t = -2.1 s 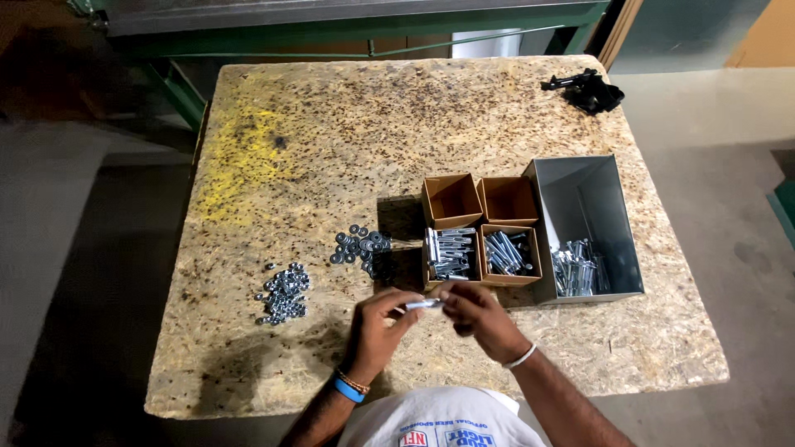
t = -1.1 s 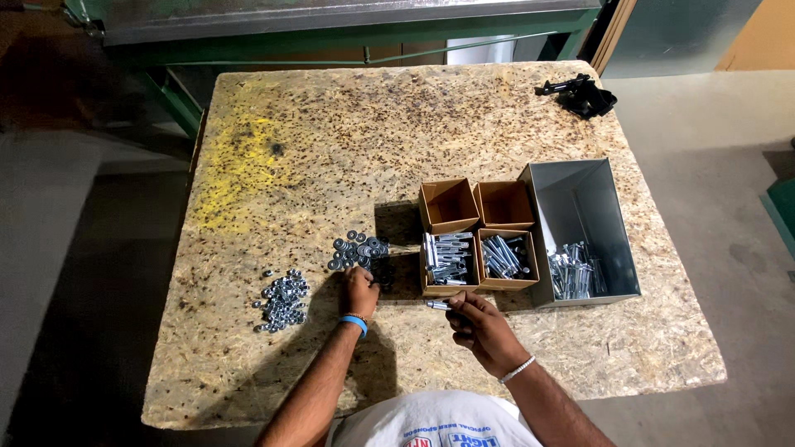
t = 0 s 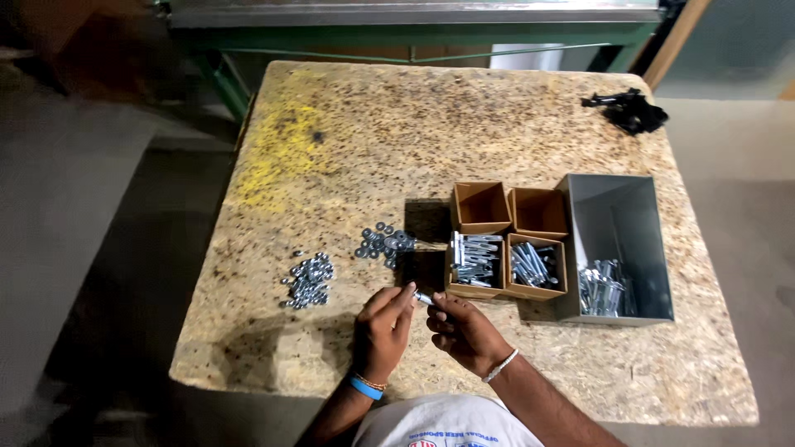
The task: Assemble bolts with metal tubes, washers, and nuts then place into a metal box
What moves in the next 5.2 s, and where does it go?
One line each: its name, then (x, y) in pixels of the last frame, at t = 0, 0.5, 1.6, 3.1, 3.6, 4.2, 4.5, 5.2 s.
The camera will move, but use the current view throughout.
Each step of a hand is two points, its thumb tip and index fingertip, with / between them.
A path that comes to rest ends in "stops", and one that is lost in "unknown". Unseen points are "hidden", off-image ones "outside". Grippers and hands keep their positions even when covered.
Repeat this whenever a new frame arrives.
long silver bolt: (429, 302) (419, 297) (439, 297) (453, 308) (456, 304) (569, 290) (611, 285) hidden
silver metal tube: (424, 299) (418, 296) (441, 297) (447, 306) (450, 303) hidden hidden hidden
flat metal washer: (414, 293) (414, 292) (430, 295) (436, 305) (440, 301) hidden hidden hidden
small silver nut: hidden hidden (416, 295) (432, 306) (436, 301) hidden hidden hidden
left hand: (409, 300)/(411, 285) (349, 301)/(345, 292) (418, 304)/(416, 286) (430, 302)/(430, 294) (428, 300)/(426, 298) (449, 297)/(452, 295) (445, 291)/(445, 298) (445, 284)/(442, 295)
right hand: (433, 297)/(446, 308) (423, 296)/(433, 313) (455, 298)/(457, 302) (460, 307)/(462, 314) (461, 305)/(466, 311) (533, 285)/(527, 288) (607, 284)/(615, 286) (549, 279)/(555, 274)

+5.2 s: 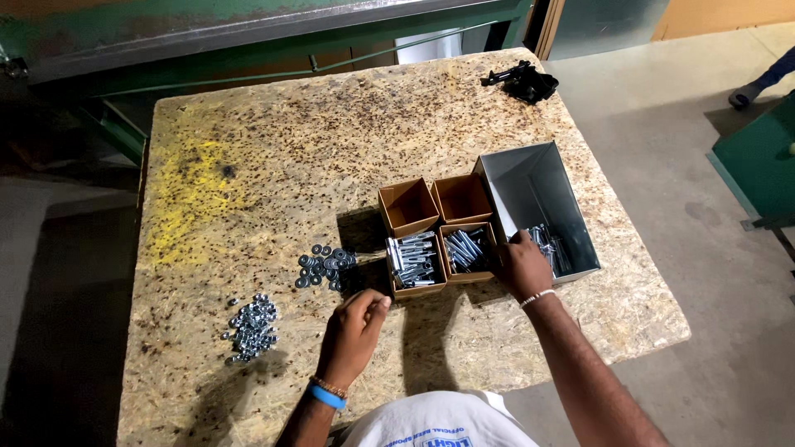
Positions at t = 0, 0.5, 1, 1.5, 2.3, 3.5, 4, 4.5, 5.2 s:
long silver bolt: hidden (499, 240) (496, 257) (425, 280) (393, 314) (415, 308) (381, 315) (378, 321) (385, 323)
silver metal tube: hidden hidden (396, 253) (381, 294) (379, 316) (406, 305) (375, 313) (377, 320) (385, 323)
flat metal washer: hidden hidden hidden hidden hidden (368, 289) (355, 316) (366, 317) (374, 320)
left hand: (385, 298)/(386, 309) (422, 288)/(410, 287) (422, 282)/(409, 284) (367, 303)/(362, 297) (375, 321)/(369, 317) (368, 293)/(365, 288) (351, 325)/(352, 318) (280, 337)/(272, 331) (278, 328)/(278, 326)
right hand: (488, 261)/(492, 254) (509, 246)/(515, 228) (519, 266)/(502, 255) (453, 268)/(437, 275) (404, 306)/(398, 316) (422, 301)/(425, 309) (385, 310)/(395, 316) (385, 318)/(392, 325) (394, 321)/(397, 325)

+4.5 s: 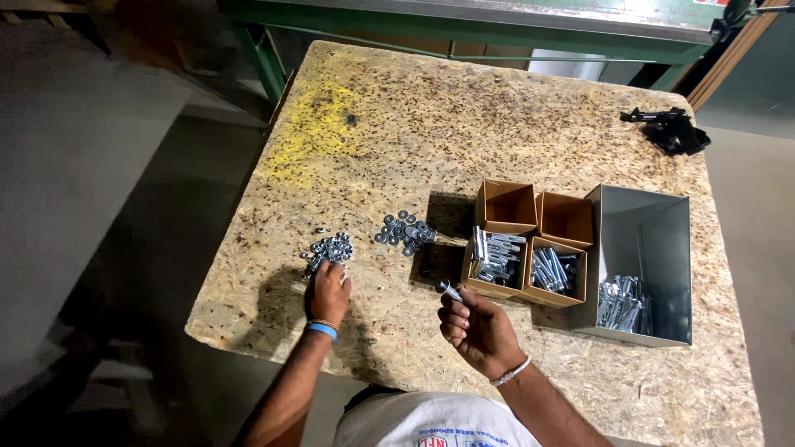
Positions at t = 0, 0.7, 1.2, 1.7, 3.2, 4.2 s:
long silver bolt: (453, 294) (460, 299) (463, 301) (469, 302) (465, 296) (464, 292)
silver metal tube: (452, 293) (460, 299) (462, 299) (466, 302) (461, 294) (460, 291)
left hand: (349, 277)/(343, 269) (348, 269)/(349, 267) (447, 303)/(446, 284) (454, 306)/(451, 290) (447, 298)/(447, 288) (447, 294)/(450, 271)
right hand: (460, 294)/(465, 304) (469, 300)/(471, 305) (479, 299)/(480, 305) (484, 301)/(485, 309) (479, 295)/(481, 301) (478, 289)/(479, 296)

